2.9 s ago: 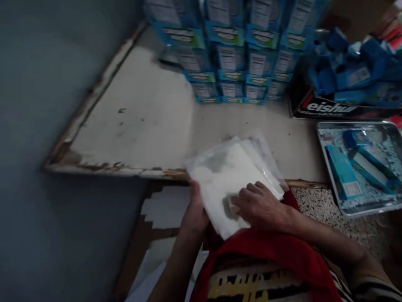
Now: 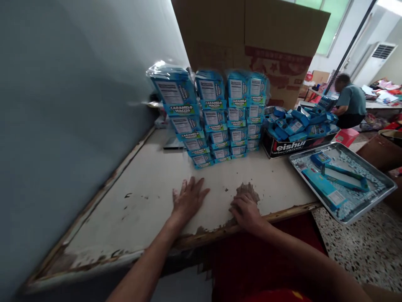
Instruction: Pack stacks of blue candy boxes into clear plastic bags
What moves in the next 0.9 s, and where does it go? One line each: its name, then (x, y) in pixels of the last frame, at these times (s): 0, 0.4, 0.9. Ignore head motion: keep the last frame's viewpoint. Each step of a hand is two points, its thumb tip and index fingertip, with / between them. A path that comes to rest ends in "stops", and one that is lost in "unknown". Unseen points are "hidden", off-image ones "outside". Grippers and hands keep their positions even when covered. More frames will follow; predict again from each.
left hand: (206, 190)/(203, 180) (204, 190)/(201, 181) (202, 197)/(200, 188)
right hand: (231, 210)/(231, 206) (228, 215)/(228, 214) (233, 221)/(227, 218)

